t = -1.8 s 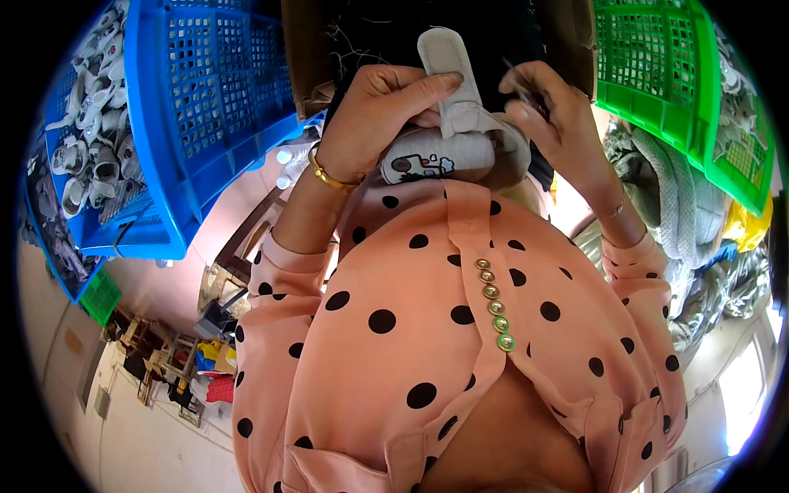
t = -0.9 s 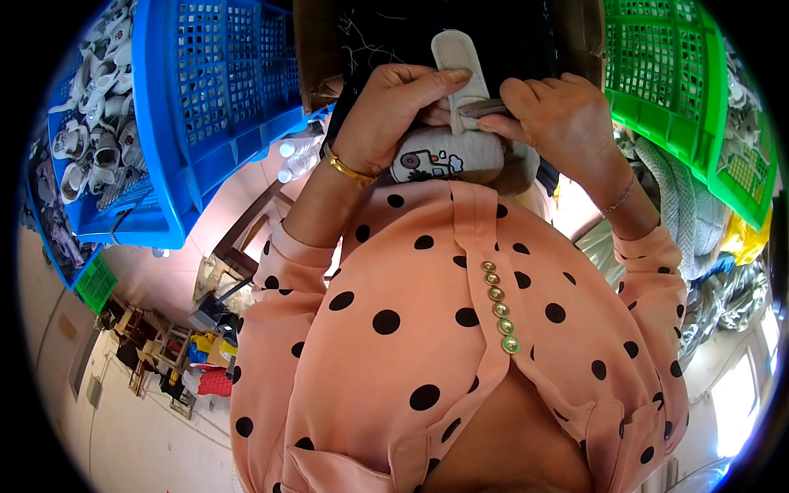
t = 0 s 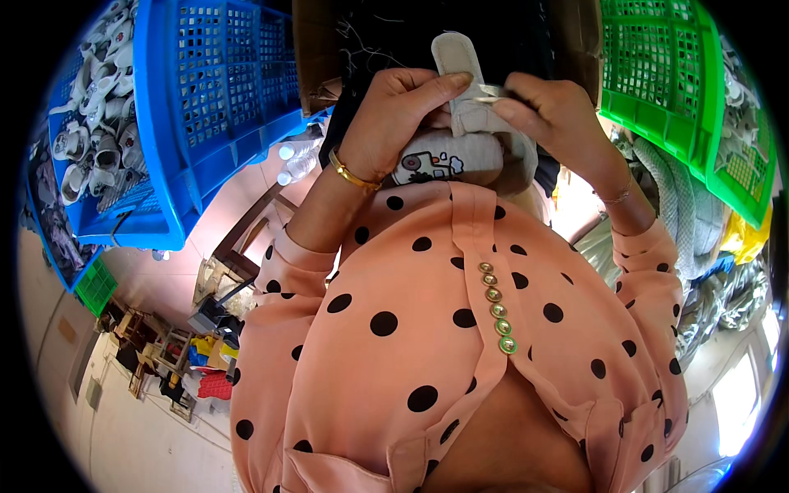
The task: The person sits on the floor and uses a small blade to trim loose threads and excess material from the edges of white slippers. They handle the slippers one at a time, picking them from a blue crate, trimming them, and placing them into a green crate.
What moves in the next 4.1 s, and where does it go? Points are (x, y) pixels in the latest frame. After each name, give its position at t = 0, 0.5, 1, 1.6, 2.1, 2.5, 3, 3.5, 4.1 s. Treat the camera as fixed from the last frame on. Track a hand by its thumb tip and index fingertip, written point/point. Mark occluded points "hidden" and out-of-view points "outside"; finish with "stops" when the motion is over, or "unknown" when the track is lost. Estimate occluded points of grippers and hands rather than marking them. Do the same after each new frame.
small white shoe with strap and cartoon print: (464, 143) (482, 136) (478, 134) (478, 138) (480, 137) (485, 139) (487, 140) (474, 135) (471, 130)
metal thread snips: (498, 95) (511, 90) (521, 99) (534, 85) (534, 86) (529, 86) (544, 64) (561, 24) (549, 44)
left hand: (464, 80)/(469, 94) (464, 109)/(458, 99) (475, 65)/(476, 64) (473, 71)/(478, 83) (480, 74)/(482, 81) (483, 77)/(484, 91) (486, 86)/(487, 97) (457, 73)/(464, 83) (452, 69)/(462, 74)
right hand: (489, 114)/(516, 106) (484, 103)/(482, 95) (496, 102)/(488, 103) (521, 104)/(569, 102) (525, 101)/(579, 112) (521, 99)/(570, 113) (518, 77)/(535, 61) (544, 33)/(560, 30) (517, 53)/(523, 50)

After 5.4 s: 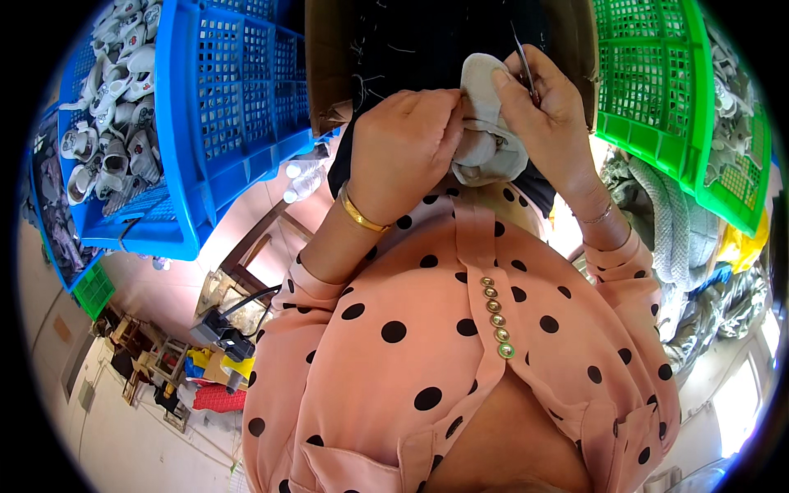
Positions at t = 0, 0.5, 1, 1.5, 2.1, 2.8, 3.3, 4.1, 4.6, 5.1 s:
small white shoe with strap and cartoon print: (478, 142) (470, 138) (475, 134) (468, 131) (476, 130) (467, 142) (468, 144) (471, 144) (470, 144) (434, 85)
metal thread snips: (526, 68) (536, 54) (528, 57) (535, 53) (521, 50) (521, 66) (511, 74) (483, 81) (508, 53) (523, 53)
left hand: (459, 114)/(458, 101) (433, 73)/(428, 70) (458, 103)/(458, 89) (412, 73)/(408, 65) (457, 100)/(459, 86) (424, 77)/(420, 71) (452, 97)/(454, 84) (450, 95)/(450, 91) (450, 98)/(444, 91) (420, 96)/(422, 83)
right hand: (492, 77)/(503, 87) (506, 69)/(508, 84) (496, 67)/(508, 81) (503, 65)/(509, 78) (492, 61)/(499, 73) (490, 84)/(481, 86) (485, 84)/(509, 82) (485, 93)/(524, 88) (480, 67)/(498, 52) (473, 64)/(472, 57)

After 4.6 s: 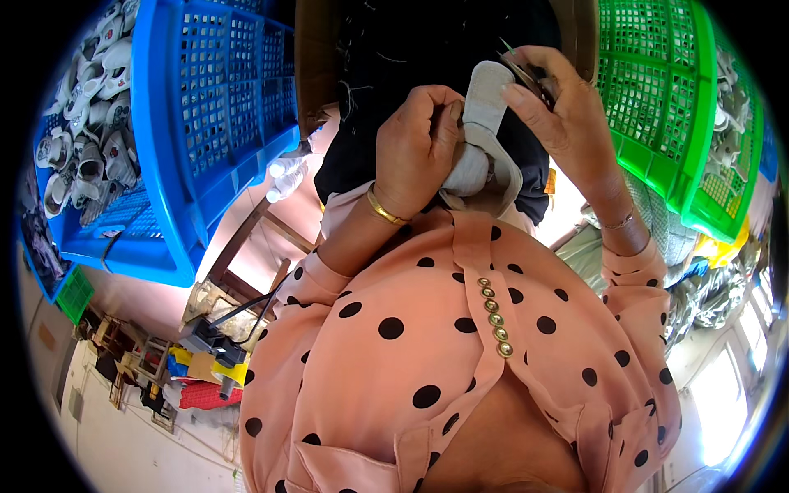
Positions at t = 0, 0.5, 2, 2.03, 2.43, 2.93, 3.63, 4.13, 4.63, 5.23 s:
small white shoe with strap and cartoon print: (476, 163) (461, 116) (496, 170) (496, 170) (488, 166) (491, 165) (481, 157) (484, 159) (484, 159) (476, 154)
metal thread snips: (525, 74) (559, 98) (517, 135) (517, 135) (520, 112) (527, 107) (511, 132) (500, 130) (495, 126) (516, 112)
left hand: (457, 111)/(451, 103) (441, 122)/(448, 112) (487, 130)/(479, 124) (487, 130)/(479, 124) (473, 123)/(474, 112) (477, 140)/(481, 127) (458, 119)/(455, 113) (471, 129)/(467, 111) (471, 122)/(470, 120) (442, 121)/(446, 95)
right hand: (497, 88)/(513, 70) (506, 100)/(507, 93) (518, 149)/(557, 148) (518, 149)/(556, 147) (500, 116)/(506, 124) (503, 114)/(498, 127) (499, 150)/(539, 140) (499, 146)/(538, 143) (493, 141)/(529, 137) (491, 119)/(496, 125)

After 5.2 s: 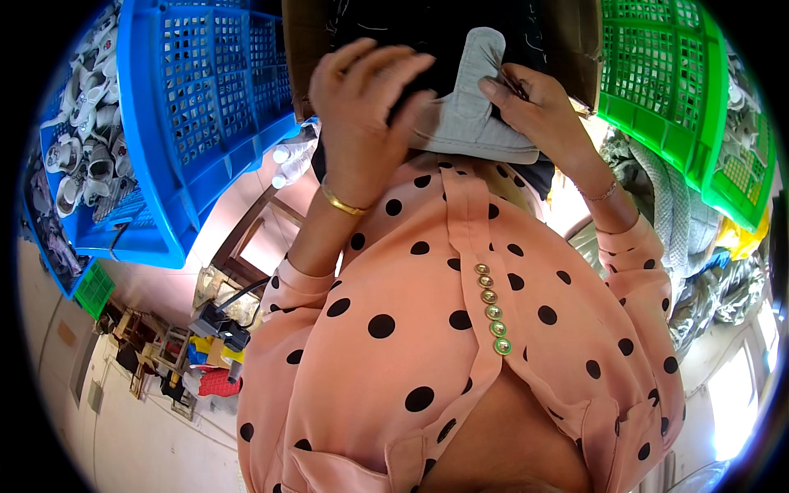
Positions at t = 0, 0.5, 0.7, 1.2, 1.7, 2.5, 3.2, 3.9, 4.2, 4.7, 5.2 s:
small white shoe with strap and cartoon print: (469, 126) (470, 131) (467, 129) (474, 131) (476, 133) (475, 122) (470, 137) (471, 140) (471, 143) (470, 149) (466, 143)
metal thread snips: (508, 79) (505, 74) (506, 71) (511, 87) (489, 95) (529, 45) (514, 86) (507, 95) (506, 101) (493, 99) (555, 39)
left hand: (425, 91)/(424, 63) (442, 87)/(432, 82) (402, 72)/(387, 59) (463, 101)/(451, 92) (458, 98)/(449, 91) (482, 69)/(471, 46) (463, 67)/(463, 80) (457, 78)/(459, 90) (460, 85)/(461, 95) (463, 92)/(464, 104) (450, 87)/(449, 97)
right hand: (479, 87)/(490, 95) (482, 85)/(481, 105) (484, 82)/(484, 104) (478, 91)/(501, 92) (491, 110)/(528, 101) (507, 47)/(509, 54) (512, 105)/(563, 100) (508, 111)/(551, 107) (506, 117)/(547, 112) (485, 114)/(512, 89) (543, 53)/(557, 44)

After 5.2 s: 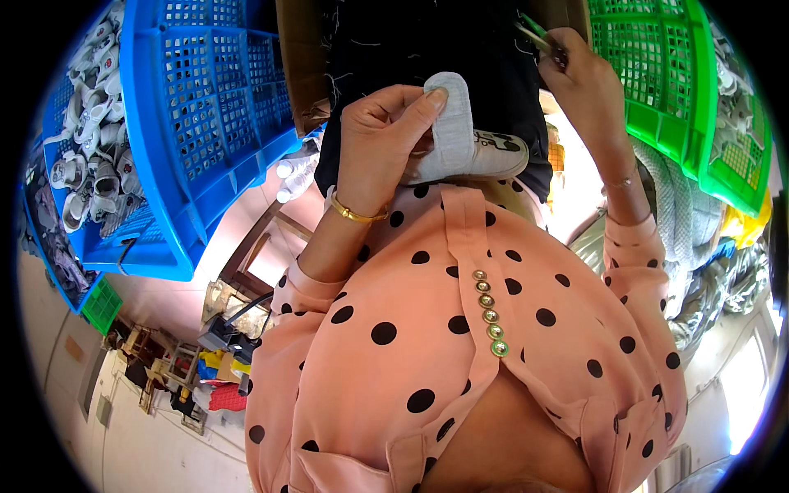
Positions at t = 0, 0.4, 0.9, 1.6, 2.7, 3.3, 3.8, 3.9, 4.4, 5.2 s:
metal thread snips: (542, 41) (499, 97) (500, 102) (498, 109) (542, 44) (507, 85) (513, 83) (513, 84) (488, 92) (505, 70)
left hand: (442, 95)/(442, 104) (447, 93)/(448, 100) (447, 94)/(451, 101) (447, 93)/(453, 102) (449, 103)/(453, 109) (436, 99)/(442, 89) (424, 84)/(425, 79) (464, 119)/(464, 111) (457, 112)/(462, 99) (460, 116)/(461, 106)
right hand: (531, 55)/(544, 45) (488, 125)/(532, 98) (501, 123)/(538, 101) (506, 125)/(545, 115) (527, 55)/(546, 40) (481, 96)/(490, 104) (484, 91)/(494, 100) (481, 92)/(495, 96) (487, 112)/(533, 97) (488, 93)/(504, 78)

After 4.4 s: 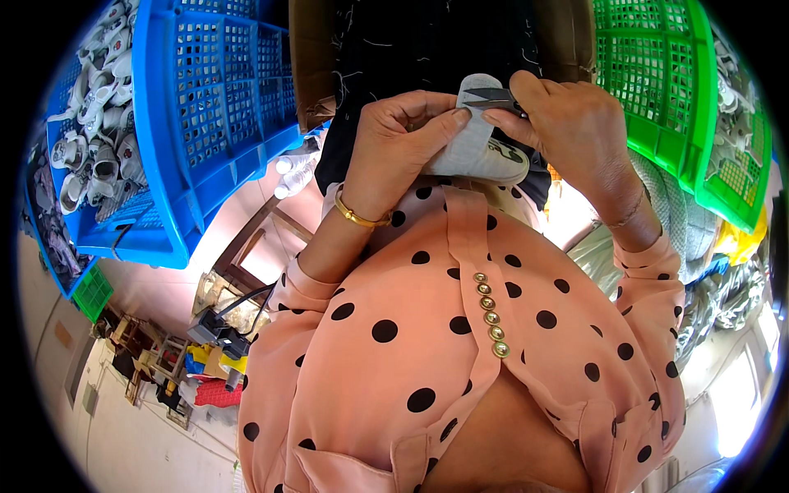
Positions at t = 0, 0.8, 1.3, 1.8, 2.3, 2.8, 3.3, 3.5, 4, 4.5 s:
small white shoe with strap and cartoon print: (469, 150) (467, 151) (467, 141) (479, 130) (477, 108) (471, 114) (477, 106) (480, 104) (481, 101) (483, 94)
metal thread snips: (493, 99) (512, 78) (515, 67) hidden hidden hidden hidden hidden hidden hidden
black smartphone with red edge: hidden hidden hidden (251, 379) (271, 351) (274, 342) (273, 344) stops
left hand: (462, 116)/(468, 105) (465, 121)/(466, 111) (445, 104)/(436, 90) (330, 184)/(297, 167) (280, 327)/(281, 353) (279, 315)/(280, 349) (301, 319)/(286, 342) (304, 325)/(284, 345) (281, 323)/(276, 345) (278, 321)/(275, 353)
right hand: (491, 117)/(537, 106) (493, 99)/(510, 86) (490, 77)/(489, 85) (497, 67)/(497, 65) (476, 49)/(471, 51) (469, 55)/(465, 57) (479, 59)/(475, 58) (479, 70)/(472, 48) (497, 81)/(476, 47) (502, 75)/(483, 43)

